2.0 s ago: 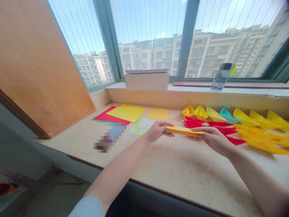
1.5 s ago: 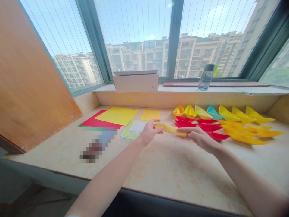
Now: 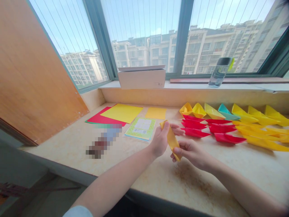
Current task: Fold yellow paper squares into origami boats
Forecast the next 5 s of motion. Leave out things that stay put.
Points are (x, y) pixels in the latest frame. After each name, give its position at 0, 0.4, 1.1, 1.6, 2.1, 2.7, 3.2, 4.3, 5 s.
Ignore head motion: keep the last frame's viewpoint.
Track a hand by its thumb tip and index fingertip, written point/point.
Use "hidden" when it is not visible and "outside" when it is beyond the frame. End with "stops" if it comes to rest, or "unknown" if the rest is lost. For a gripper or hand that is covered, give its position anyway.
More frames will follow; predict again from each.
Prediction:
folded yellow paper: (172, 140) (181, 139) (178, 149) (176, 144) (178, 145) (181, 143) (174, 136) (169, 135) (184, 134)
left hand: (169, 122)/(179, 128) (184, 133)/(192, 137) (175, 127)/(185, 129) (171, 123)/(181, 127) (173, 124)/(182, 124) (180, 129)/(188, 137) (169, 121)/(175, 125) (172, 122)/(177, 126) (189, 141)/(190, 148)
right hand: (174, 150)/(174, 156) (178, 142)/(175, 148) (177, 147)/(172, 155) (175, 147)/(171, 150) (176, 146)/(172, 150) (176, 143)/(174, 148) (174, 147)/(175, 152) (176, 142)/(177, 157) (189, 129)/(186, 128)

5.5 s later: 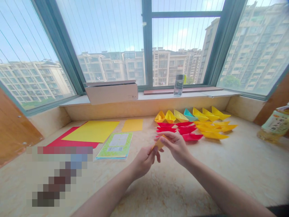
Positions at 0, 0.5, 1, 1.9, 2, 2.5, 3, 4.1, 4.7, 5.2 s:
folded yellow paper: (159, 144) (160, 144) (159, 147) (152, 136) (154, 137) (154, 139) (158, 148) (157, 158) (156, 155) (157, 155)
left hand: (159, 147)/(163, 154) (160, 149)/(162, 162) (158, 149)/(155, 165) (153, 143)/(153, 137) (155, 143)/(155, 139) (158, 144)/(159, 138) (158, 150)/(160, 149) (155, 142)/(159, 150) (155, 142)/(160, 144) (155, 143)/(161, 144)
right hand: (160, 139)/(158, 139) (159, 144)/(154, 145) (162, 142)/(157, 150) (157, 141)/(155, 137) (156, 142)/(155, 143) (158, 142)/(158, 145) (160, 141)/(157, 144) (158, 144)/(154, 143) (163, 149)/(153, 143) (159, 140)/(159, 146)

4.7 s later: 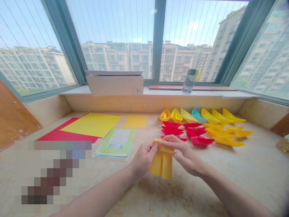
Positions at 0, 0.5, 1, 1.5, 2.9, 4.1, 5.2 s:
folded yellow paper: (162, 160) (163, 159) (166, 158) (168, 160) (164, 144) (168, 154) (164, 158)
left hand: (161, 144)/(166, 146) (161, 145)/(167, 146) (159, 145)/(161, 143) (161, 144)/(163, 146) (161, 145)/(157, 142) (170, 156)/(169, 158) (169, 154)/(168, 152)
right hand: (170, 153)/(159, 145) (166, 142)/(164, 148) (166, 143)/(166, 149) (166, 144)/(167, 149) (167, 144)/(167, 143) (164, 149)/(163, 149) (167, 160)/(156, 145)

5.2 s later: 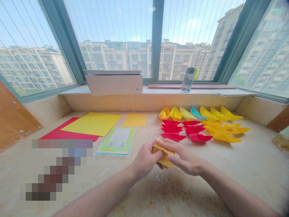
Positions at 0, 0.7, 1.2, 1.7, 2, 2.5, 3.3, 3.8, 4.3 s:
folded yellow paper: (164, 154) (164, 144) (162, 148) (162, 149) (162, 148) (162, 152) (165, 160) (166, 155) (170, 153)
left hand: (169, 150)/(168, 148) (162, 141)/(164, 141) (164, 143)/(163, 145) (163, 142)/(162, 145) (162, 141)/(162, 144) (164, 145)/(160, 149) (166, 150)/(163, 157) (165, 148)/(164, 155) (170, 160)/(169, 154)
right hand: (167, 155)/(156, 142) (167, 140)/(163, 130) (165, 142)/(164, 144) (166, 140)/(166, 146) (166, 141)/(166, 145) (166, 140)/(164, 146) (163, 146)/(162, 149) (167, 140)/(167, 145) (167, 137)/(167, 142)

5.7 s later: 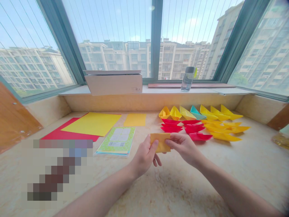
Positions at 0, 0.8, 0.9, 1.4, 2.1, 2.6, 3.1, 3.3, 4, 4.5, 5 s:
folded yellow paper: (160, 143) (160, 141) (160, 141) (162, 139) (163, 142) (161, 140) (160, 145) (159, 145) (163, 145) (167, 146) (165, 142)
left hand: (159, 140)/(159, 141) (156, 136)/(158, 141) (156, 136)/(158, 141) (158, 138)/(158, 142) (155, 137)/(159, 137) (162, 141)/(157, 139) (167, 150)/(164, 153) (166, 149)/(163, 156) (166, 149)/(164, 159) (167, 149)/(166, 157) (160, 140)/(161, 157)
right hand: (165, 141)/(163, 141) (165, 141)/(162, 140) (165, 141)/(161, 139) (167, 138)/(163, 137) (171, 141)/(165, 141) (167, 139)/(162, 138) (167, 140)/(160, 137) (166, 143)/(159, 138) (168, 140)/(165, 145) (172, 134)/(174, 149) (170, 137)/(172, 154)

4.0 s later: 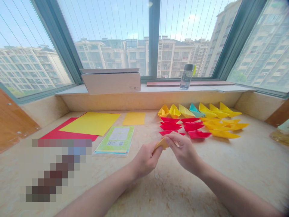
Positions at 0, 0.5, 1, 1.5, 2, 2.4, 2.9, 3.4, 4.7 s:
folded yellow paper: (162, 144) (165, 144) (163, 141) (162, 138) (162, 139) (160, 141) (160, 142) (152, 143) (160, 146)
left hand: (165, 148)/(163, 158) (166, 148)/(165, 155) (158, 138)/(159, 155) (161, 141)/(162, 150) (161, 143)/(161, 153) (162, 144)/(160, 154) (165, 148)/(162, 143) (160, 141)/(156, 144) (164, 144)/(159, 149)
right hand: (166, 139)/(163, 144) (171, 133)/(173, 148) (169, 136)/(171, 152) (169, 134)/(168, 149) (166, 137)/(168, 153) (165, 140)/(166, 159) (168, 137)/(166, 157) (164, 142)/(160, 149) (164, 139)/(162, 146)

